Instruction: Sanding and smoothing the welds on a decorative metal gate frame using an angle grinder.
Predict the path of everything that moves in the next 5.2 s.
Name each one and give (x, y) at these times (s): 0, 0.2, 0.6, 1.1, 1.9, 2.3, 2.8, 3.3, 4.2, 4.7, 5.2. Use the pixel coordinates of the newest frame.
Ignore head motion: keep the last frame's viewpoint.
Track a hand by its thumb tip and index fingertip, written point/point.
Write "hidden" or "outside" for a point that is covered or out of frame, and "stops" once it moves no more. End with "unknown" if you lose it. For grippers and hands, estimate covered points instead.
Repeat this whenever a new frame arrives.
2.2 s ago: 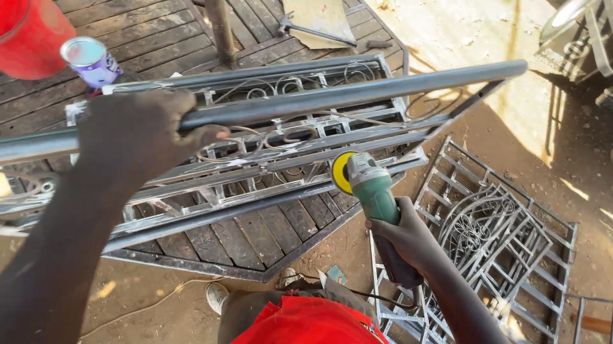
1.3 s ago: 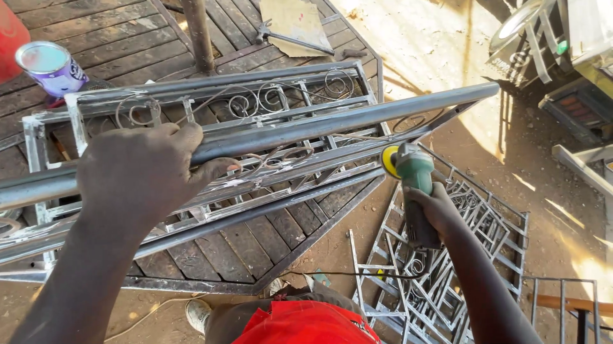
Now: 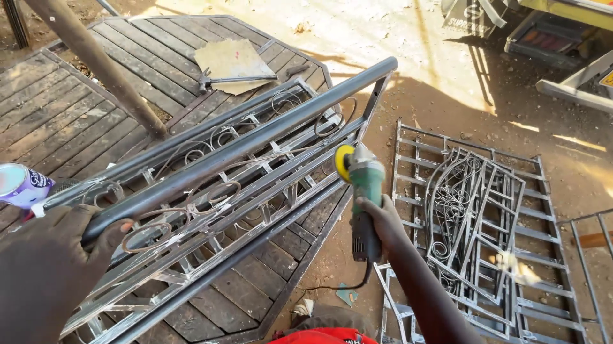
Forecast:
green angle grinder with yellow disc: (366, 193) (382, 176) (373, 150) (371, 200) (369, 249) (371, 266) (361, 234) (287, 260) (230, 276) (237, 271) (248, 265)
metal gate frame with round top rail and scrolls: (196, 215) (199, 209) (205, 196) (192, 214) (250, 211) (258, 229) (102, 244) (121, 251) (116, 262) (125, 250) (123, 251)
left hand: (124, 225)/(89, 219) (146, 210)/(102, 217) (157, 198)/(115, 204) (160, 191)/(109, 209) (236, 236)/(221, 209) (262, 260)/(264, 246) (49, 272)/(42, 268) (138, 211)/(141, 193) (183, 179)/(170, 170) (186, 179)/(178, 165) (184, 179)/(176, 165)
right hand: (358, 202)/(364, 197) (379, 176)/(374, 177) (373, 144)/(368, 146) (368, 209)/(369, 203) (362, 250)/(365, 252) (365, 264)/(366, 267) (355, 242)/(355, 246) (281, 287)/(289, 265) (226, 311)/(243, 278) (232, 297)/(253, 272) (245, 297)/(265, 268)

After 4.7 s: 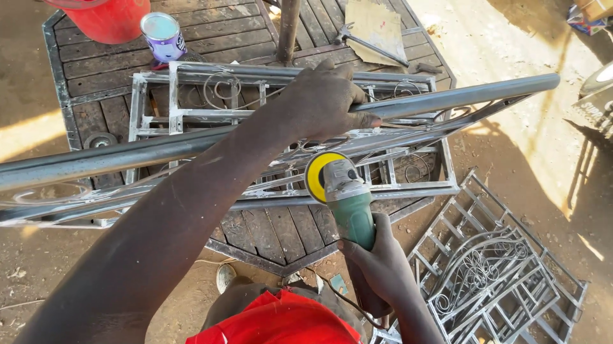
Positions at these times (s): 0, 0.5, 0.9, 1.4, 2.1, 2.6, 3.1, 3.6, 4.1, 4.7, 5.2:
green angle grinder with yellow disc: (353, 225) (362, 224) (370, 219) (355, 222) (357, 218) (332, 221) (308, 222) (317, 220) (316, 222) (301, 224) (309, 222)
metal gate frame with round top rail and scrolls: (283, 153) (281, 153) (276, 156) (271, 157) (263, 157) (258, 156) (253, 156) (250, 154) (254, 154) (254, 151) (253, 149)
right hand: (342, 243)/(362, 234) (351, 250)/(373, 236) (361, 240)/(378, 226) (345, 243)/(357, 222) (348, 242)/(364, 219) (324, 246)/(343, 220) (299, 248)/(313, 217) (311, 247)/(326, 220) (308, 252)/(328, 222) (291, 250)/(304, 216) (300, 251)/(316, 218)

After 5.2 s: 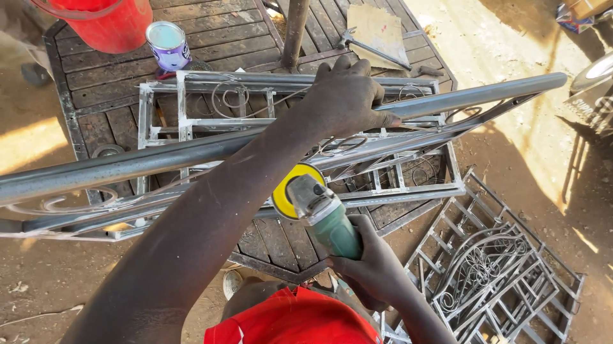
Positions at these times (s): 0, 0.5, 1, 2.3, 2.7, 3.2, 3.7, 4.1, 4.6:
green angle grinder with yellow disc: (335, 232) (353, 235) (405, 226) (453, 229) (426, 212) (420, 211) (462, 210) (472, 212) (432, 227)
metal gate frame with round top rail and scrolls: (278, 161) (281, 166) (287, 170) (287, 171) (296, 174) (294, 176) (295, 178) (303, 177) (296, 176)
left hand: (402, 128)/(378, 107) (403, 129)/(375, 112) (406, 117)/(379, 109) (409, 131)/(386, 114) (409, 136)/(381, 124) (413, 131)/(380, 132) (416, 132)/(379, 136) (416, 130)/(380, 137) (409, 136)/(379, 133)
right hand: (329, 262)/(341, 227) (347, 259)/(363, 237) (395, 249)/(408, 232) (444, 235)/(448, 223) (413, 224)/(427, 210) (403, 224)/(423, 211) (440, 207)/(454, 211) (453, 210)/(465, 211) (414, 239)/(433, 227)

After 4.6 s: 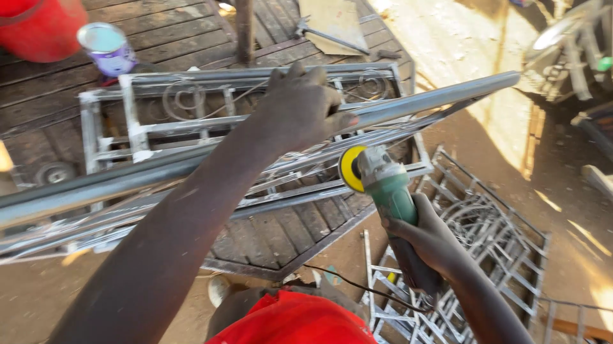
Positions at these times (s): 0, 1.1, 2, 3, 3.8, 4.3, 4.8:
green angle grinder with yellow disc: (395, 208) (256, 235) (181, 259) (148, 264) (89, 291) (117, 306) (254, 294)
metal gate frame with round top rail and scrolls: (249, 175) (182, 170) (138, 179) (131, 179) (131, 186) (122, 181) (176, 176)
left hand: (357, 120)/(329, 121) (106, 158)/(104, 128) (107, 156)/(104, 146) (86, 156)/(119, 126) (89, 160)/(126, 135) (76, 155)/(122, 134) (154, 169)/(158, 117)
right hand: (378, 223)/(396, 209) (244, 261)/(264, 238) (161, 286)/(190, 249) (134, 300)/(165, 268) (84, 335)/(116, 277) outside/(140, 295) (237, 315)/(256, 294)

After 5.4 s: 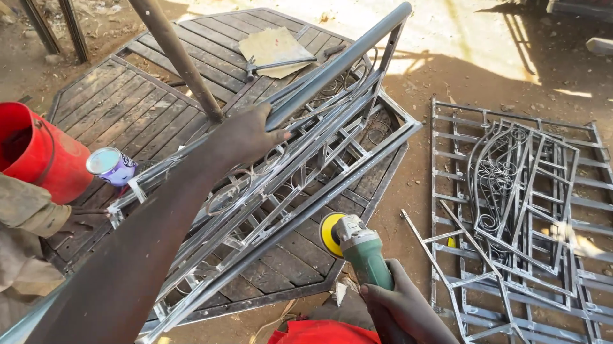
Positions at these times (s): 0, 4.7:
green angle grinder with yellow disc: (369, 268) (390, 191)
metal gate frame with round top rail and scrolls: (254, 182) (231, 153)
left hand: (290, 134)/(270, 117) (141, 131)/(125, 136)
right hand: (363, 288)/(369, 272) (388, 193)/(388, 196)

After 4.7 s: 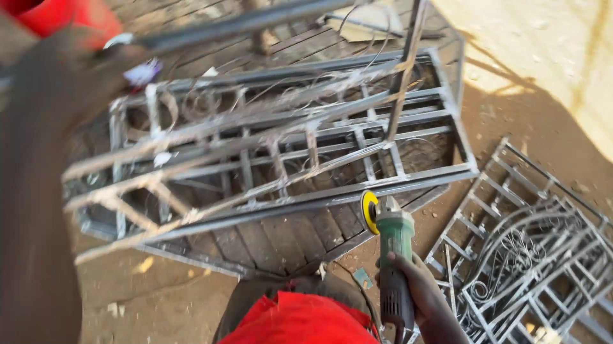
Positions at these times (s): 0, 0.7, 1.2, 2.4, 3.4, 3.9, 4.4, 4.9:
green angle grinder with yellow disc: (395, 253) (365, 204) (356, 192) (379, 220) (332, 219) (330, 224) (247, 264) (239, 253)
metal gate frame with round top rail and scrolls: (239, 124) (242, 146) (247, 148) (236, 161) (202, 180) (156, 196) (127, 198) (96, 209)
left hand: (133, 53)/(116, 49) (172, 151)/(127, 148) (173, 155)/(126, 146) (194, 176)/(134, 159) (171, 171)/(117, 167) outside outside outside
right hand: (390, 256)/(389, 256) (355, 220)/(375, 208) (346, 204)/(365, 195) (369, 234)/(378, 220) (323, 241)/(341, 221) (313, 245)/(332, 225) (235, 291)/(258, 264) (223, 276)/(250, 255)

